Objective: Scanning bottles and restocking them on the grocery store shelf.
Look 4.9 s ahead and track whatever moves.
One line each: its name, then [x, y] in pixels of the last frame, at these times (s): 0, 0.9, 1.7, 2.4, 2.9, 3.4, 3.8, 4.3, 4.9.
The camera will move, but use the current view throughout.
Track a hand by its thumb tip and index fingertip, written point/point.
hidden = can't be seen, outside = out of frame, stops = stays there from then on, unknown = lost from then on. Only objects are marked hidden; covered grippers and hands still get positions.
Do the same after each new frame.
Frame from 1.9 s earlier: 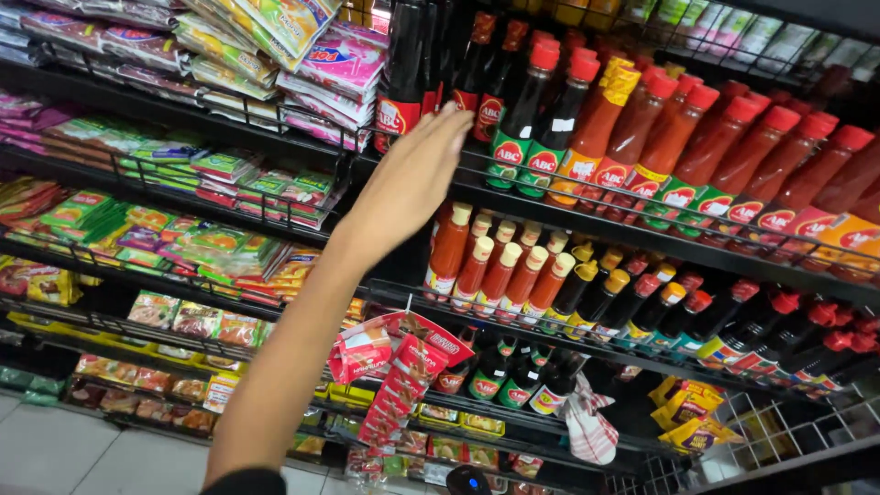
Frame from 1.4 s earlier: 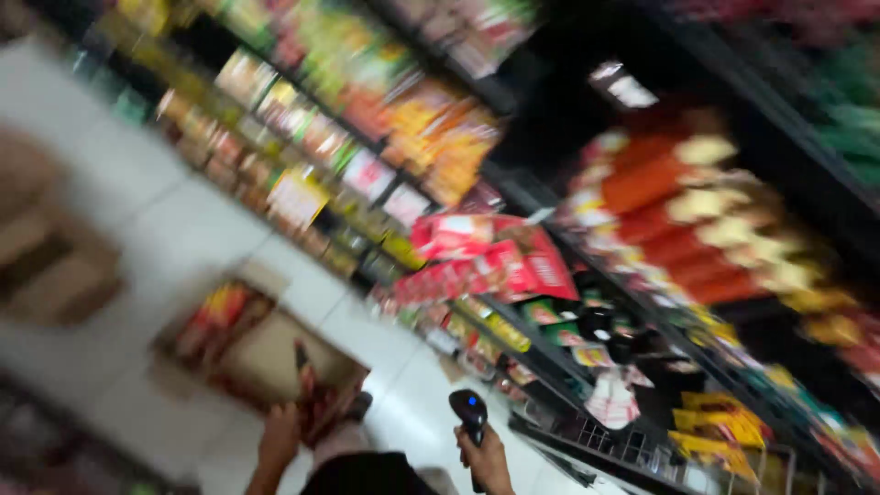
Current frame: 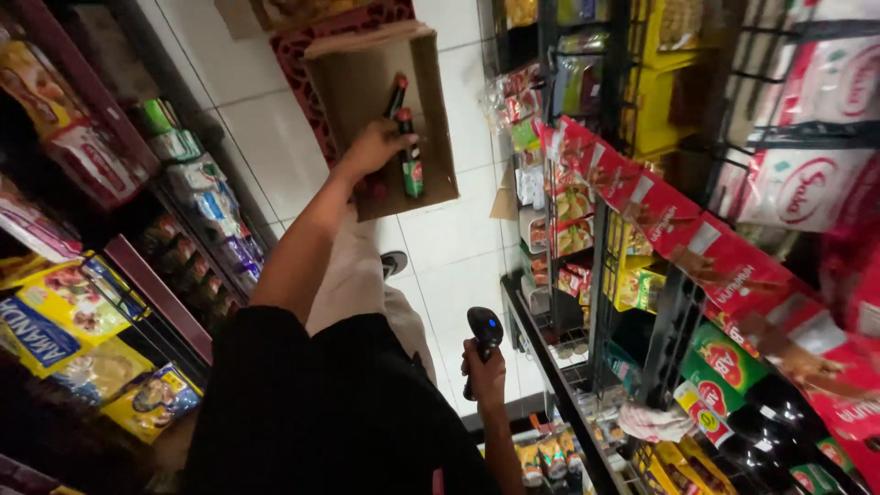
black handheld barcode scanner: [483, 337] [593, 488] outside outside outside outside outside outside hidden
dark sauce bottle with green label: [410, 155] [571, 272] outside outside outside outside outside hidden hidden
left hand: [415, 141]/[398, 141] [579, 247]/[573, 215] outside outside outside unknown
right hand: [465, 340]/[468, 345] outside outside outside outside outside outside outside unknown

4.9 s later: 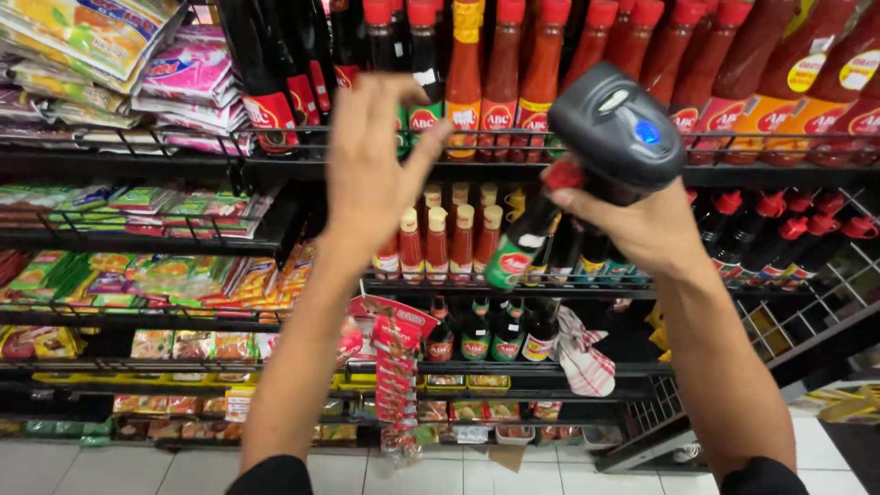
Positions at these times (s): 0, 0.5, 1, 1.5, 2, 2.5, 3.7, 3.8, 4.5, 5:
black handheld barcode scanner: [619, 131] [599, 151] [586, 170] [576, 150] [577, 150] [577, 87] [604, 157] [603, 158] [606, 191] [590, 201]
dark sauce bottle with green label: [528, 234] [531, 240] [524, 253] [510, 236] [513, 238] [500, 204] [420, 49] [418, 84] stops
left hand: [452, 135]/[426, 99] [413, 119]/[429, 12] [403, 111]/outside [419, 106]/outside [415, 94]/outside [502, 213]/[482, 149] [443, 65]/[391, 24] [439, 63]/outside [396, 117]/[357, 85] [401, 69]/outside
right hand: [558, 201]/[571, 156] [554, 211]/[559, 170] [545, 225]/[548, 190] [530, 207]/[537, 171] [531, 208]/[538, 169] [513, 158]/[537, 114] [556, 200]/[563, 175] [555, 202]/[561, 177] [564, 223]/[567, 210] [552, 236]/[555, 216]

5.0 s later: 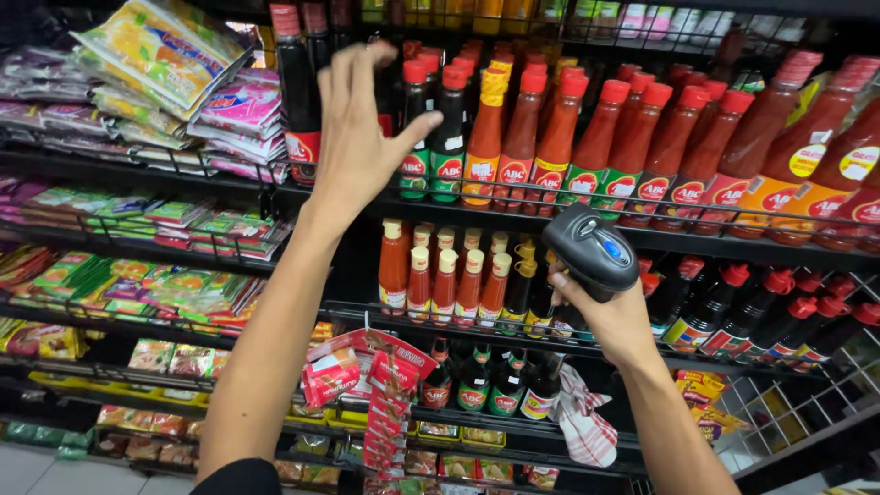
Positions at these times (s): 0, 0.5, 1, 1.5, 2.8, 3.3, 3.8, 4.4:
black handheld barcode scanner: [591, 252] [587, 260] [578, 264] [581, 272] [566, 303] hidden hidden outside
left hand: [437, 122]/[394, 62] [451, 93]/[434, 66] [460, 93]/[440, 71] [434, 91]/[416, 40] [416, 162]/[395, 148] outside outside outside
right hand: [555, 280]/[559, 262] [556, 288]/[557, 272] [549, 294]/[552, 280] [553, 300]/[555, 283] [546, 336]/[547, 325] unknown

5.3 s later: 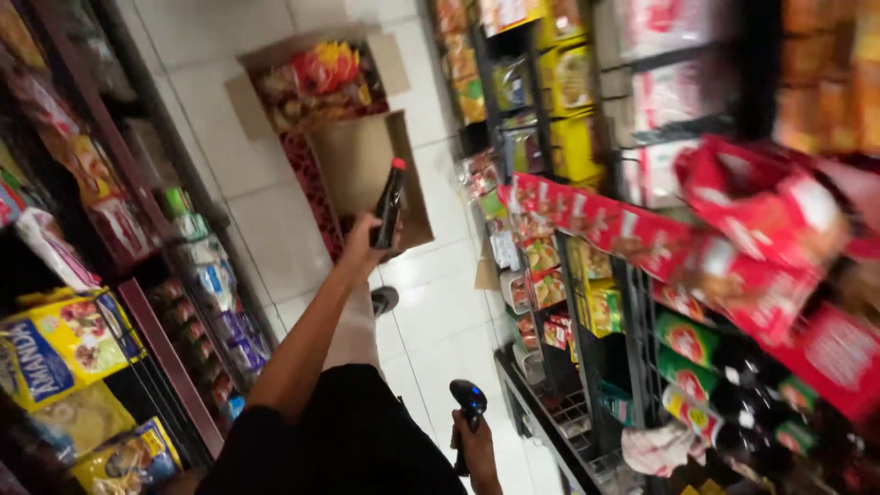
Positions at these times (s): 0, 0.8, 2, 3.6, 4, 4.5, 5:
black handheld barcode scanner: [467, 404] outside outside [607, 401] [593, 378] [620, 418] [602, 435]
dark sauce bottle with red-yellow label: [389, 205] [640, 428] outside hidden hidden hidden hidden
left hand: [381, 218]/[381, 213] [596, 440]/[601, 392] outside unknown
right hand: [454, 413]/[458, 427] outside outside [609, 435]/[635, 435] [602, 421]/[618, 406] [622, 463]/[645, 442] [577, 460]/[627, 440]

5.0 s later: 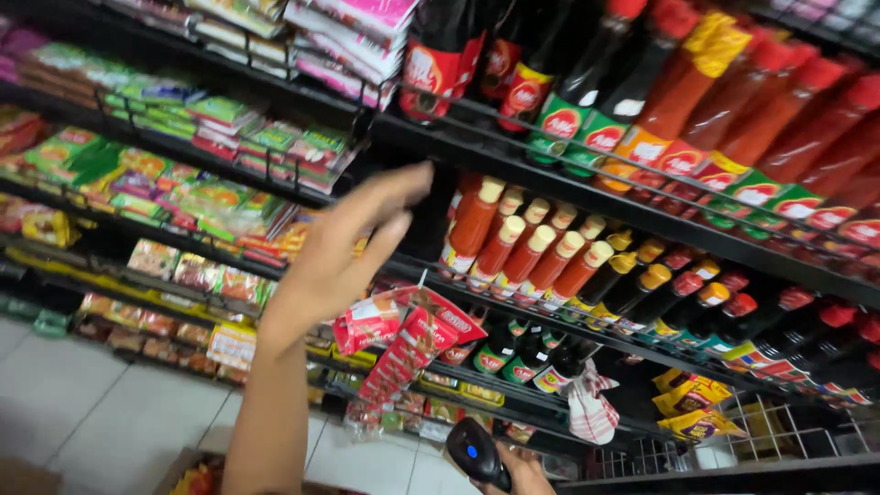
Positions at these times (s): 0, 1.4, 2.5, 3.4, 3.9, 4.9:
black handheld barcode scanner: [476, 452] outside outside outside outside outside
dark sauce bottle with red-yellow label: hidden outside outside outside outside [574, 486]
left hand: [404, 227]/[416, 182] outside [423, 469]/[428, 472] outside outside outside/[566, 476]
right hand: [483, 480]/[486, 439] outside outside outside outside outside

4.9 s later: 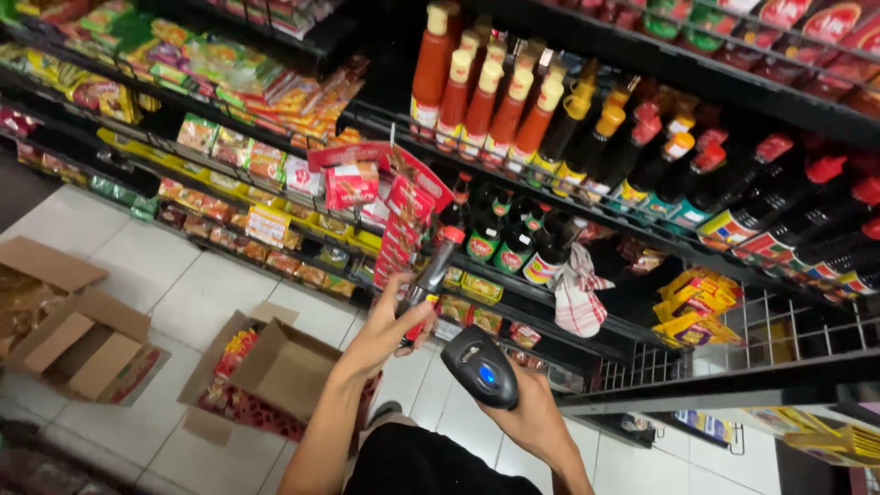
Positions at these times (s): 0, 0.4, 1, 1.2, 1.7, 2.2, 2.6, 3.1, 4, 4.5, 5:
black handheld barcode scanner: [480, 367] [483, 326] [465, 319] [459, 316] [445, 304] [436, 304] [433, 312] [426, 309] [425, 321] [421, 368] [417, 388]
dark sauce bottle with red-yellow label: [428, 289] [378, 55] outside outside outside outside outside outside outside hidden hidden
left hand: [424, 300]/[427, 283] [400, 103]/[391, 48] outside outside outside outside outside outside outside [306, 313]/[300, 300] [263, 402]/[253, 398]
right hand: [479, 394]/[483, 350] [476, 351]/[490, 318] [459, 347]/[480, 307] [455, 345]/[476, 303] [445, 334]/[458, 294] [439, 332]/[451, 296] [438, 338]/[449, 302] [432, 339]/[439, 304] [430, 348]/[434, 313] [419, 381]/[428, 371] [414, 403]/[425, 395]

